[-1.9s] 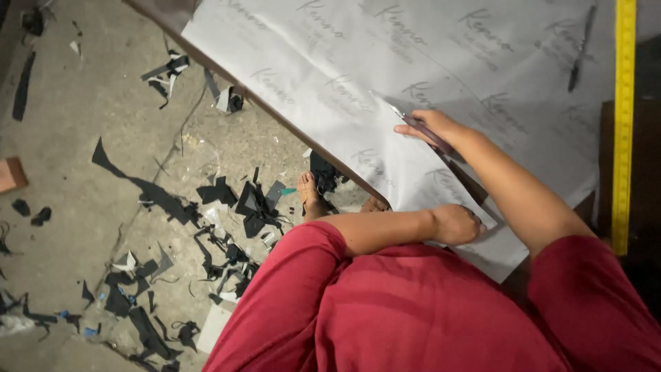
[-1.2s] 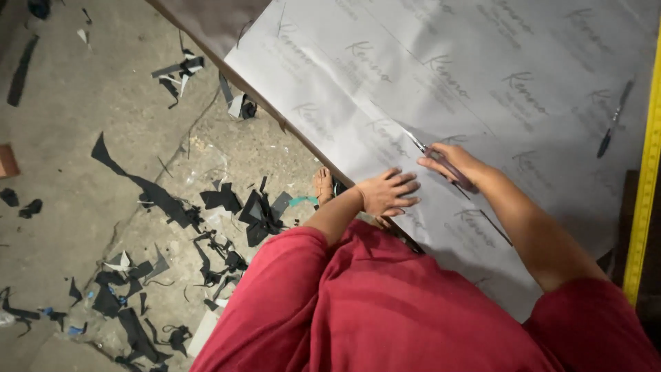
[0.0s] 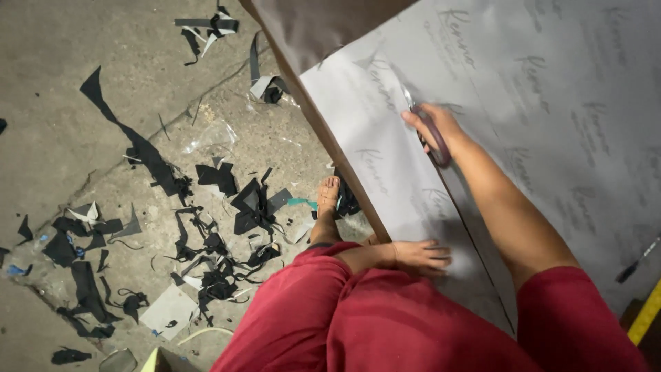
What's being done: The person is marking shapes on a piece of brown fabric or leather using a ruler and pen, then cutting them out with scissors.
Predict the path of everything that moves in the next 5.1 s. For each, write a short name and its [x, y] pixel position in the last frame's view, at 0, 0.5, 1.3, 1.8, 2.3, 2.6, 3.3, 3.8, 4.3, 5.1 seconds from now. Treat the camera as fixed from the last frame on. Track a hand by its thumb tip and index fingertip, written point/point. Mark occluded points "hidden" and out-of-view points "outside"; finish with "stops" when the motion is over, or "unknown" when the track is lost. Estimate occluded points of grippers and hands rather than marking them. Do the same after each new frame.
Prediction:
scissors with maroon handles: [419, 116] [399, 47] [491, 303] outside [485, 330] [487, 318] [497, 302] [501, 298] [515, 277] [657, 323]
leather piece with grey printed backing: [367, 139] [368, 136] [374, 139] [459, 215] [460, 201] [450, 193] [460, 204] [461, 201] [459, 208] [556, 282]
leather piece with grey printed backing: [460, 279] [453, 281] [459, 304] [605, 353] [634, 361] [612, 339] [632, 357] [629, 355] [638, 362] [638, 362]
left hand: [442, 273]/[448, 273] [437, 274]/[448, 276] [386, 186]/[393, 161] [449, 244]/[463, 220] [456, 243]/[471, 217] [469, 265]/[493, 255] [491, 271]/[491, 269] [493, 271]/[492, 269] [491, 278]/[489, 276] [523, 266]/[533, 256]
right hand: [401, 112]/[409, 119] [374, 47]/[397, 52] [491, 314]/[504, 311] [644, 361]/outside [492, 334]/[467, 324] [493, 321]/[470, 310] [495, 300]/[480, 294] [500, 293]/[476, 296] [516, 267]/[495, 271] [600, 301]/[621, 311]

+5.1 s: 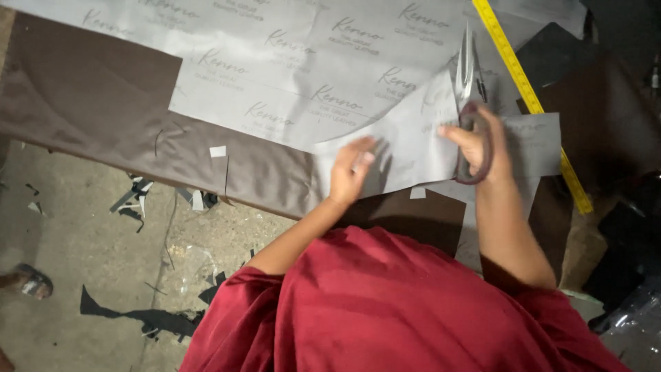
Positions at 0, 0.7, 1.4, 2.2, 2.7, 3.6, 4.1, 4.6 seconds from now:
scissors with maroon handles: [468, 109] [382, 148] [378, 140] [411, 126] [405, 138] [397, 159] [427, 163] [422, 180]
leather piece with grey printed backing: [398, 145] [345, 167] [344, 170] [351, 164] [350, 166] [366, 137] [394, 146] [376, 155]
left hand: [371, 155]/[373, 143] [303, 141]/[311, 159] [322, 170]/[311, 161] [325, 157]/[322, 152] [339, 140]/[341, 142] [364, 131]/[344, 133] [402, 138]/[379, 126] [381, 156]/[370, 131]
right hand: [427, 130]/[448, 123] [373, 163]/[382, 144] [378, 149]/[381, 139] [386, 138]/[401, 122] [371, 146]/[394, 130] [380, 161]/[385, 155] [413, 167]/[415, 168] [411, 192]/[413, 184]

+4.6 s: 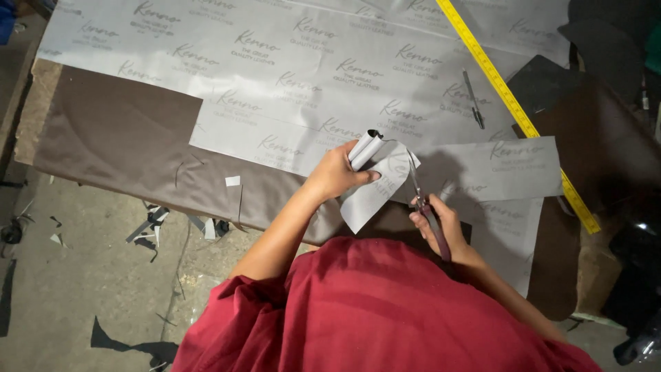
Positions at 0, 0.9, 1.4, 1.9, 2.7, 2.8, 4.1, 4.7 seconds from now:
scissors with maroon handles: [421, 203] [471, 190] [646, 242] [573, 242] [518, 225] [516, 224] [485, 187] [484, 194]
leather piece with grey printed backing: [377, 181] [421, 210] outside [651, 180] stops
leather piece with grey printed backing: [491, 169] [491, 169] [489, 176] [438, 180] [406, 199] [407, 199] [420, 182] [425, 165]
left hand: [380, 181]/[371, 159] [432, 207]/[428, 172] [431, 173]/[408, 164] [366, 176]/[363, 162] [381, 191]/[371, 169] [384, 194]/[376, 169] [395, 176]/[384, 165] [391, 165]/[382, 154]
right hand: [412, 214]/[413, 206] [438, 198]/[456, 184] [647, 230]/[623, 237] [557, 228]/[561, 230] [506, 216]/[508, 218] [504, 216]/[507, 217] [459, 189]/[475, 177] [462, 200]/[474, 189]

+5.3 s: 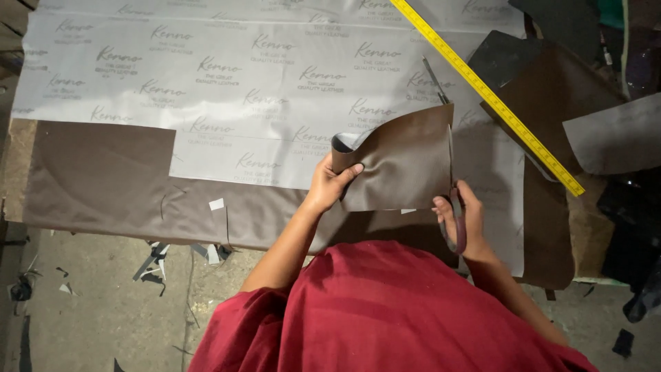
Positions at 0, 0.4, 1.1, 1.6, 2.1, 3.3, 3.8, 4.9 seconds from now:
scissors with maroon handles: [454, 194] [457, 182] [468, 166] [451, 176] [446, 172] [418, 196] [420, 196] [550, 213]
leather piece with grey printed backing: [398, 162] [400, 176] [391, 179] [394, 185] [394, 177] [385, 169] [373, 183] hidden
left hand: [364, 168]/[357, 157] [364, 175]/[358, 162] [357, 186]/[350, 174] [364, 172]/[369, 172] [394, 168]/[388, 171] [385, 167]/[366, 153] [378, 183]/[366, 161] [382, 211]/[377, 182]
right hand: [435, 197]/[441, 194] [443, 190]/[449, 187] [438, 175]/[455, 158] [422, 187]/[439, 171] [417, 180]/[435, 159] [407, 206]/[408, 195] [406, 209]/[412, 196] [551, 203]/[527, 216]

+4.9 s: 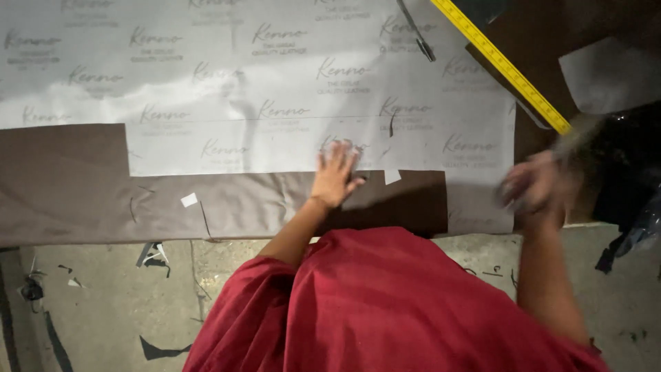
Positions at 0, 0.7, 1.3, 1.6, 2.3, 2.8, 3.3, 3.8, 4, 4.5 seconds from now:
scissors with maroon handles: [542, 167] [438, 207] [433, 195] [435, 177] [435, 147] [453, 122] [456, 102] [424, 103] [414, 105] [366, 110]
left hand: [365, 181]/[357, 149] [395, 233]/[408, 222] [419, 169]/[419, 168] [421, 169]/[420, 170] [420, 164]/[420, 163] [432, 146]/[419, 122] [422, 137]/[419, 122] [428, 138]/[425, 124] [427, 140]/[425, 128] [425, 147]/[426, 133]
right hand: [543, 157]/[517, 172] [435, 200]/[424, 214] [425, 186]/[419, 201] [424, 170]/[413, 186] [430, 135]/[426, 156] [454, 124]/[456, 138] [453, 121]/[449, 110] [422, 120]/[424, 116] [406, 123]/[412, 118] [358, 127]/[365, 117]

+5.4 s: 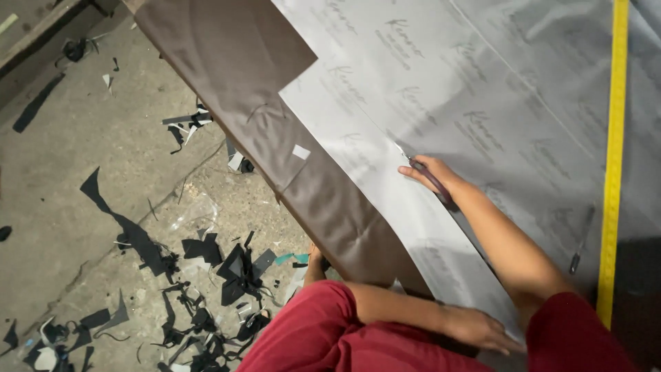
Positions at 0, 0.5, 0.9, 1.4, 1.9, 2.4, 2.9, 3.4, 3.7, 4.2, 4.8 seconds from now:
scissors with maroon handles: [417, 166] [379, 108] [348, 82] [511, 285] [499, 292] [565, 288] [403, 298] [406, 274] [406, 271] [414, 264] [438, 240]
narrow leather strip with grey printed backing: [408, 212] [400, 217] [395, 221] [388, 226] [389, 215] [412, 228] [404, 219] [406, 220] [407, 220] [407, 224] [412, 227]
right hand: [399, 169]/[414, 175] [359, 109]/[374, 119] [332, 91]/[348, 87] [489, 285]/[510, 277] [486, 301]/[511, 290] [539, 287]/[561, 290] [395, 300]/[385, 299] [401, 266]/[391, 274] [403, 263]/[390, 274] [411, 251]/[399, 263] [430, 229]/[424, 236]

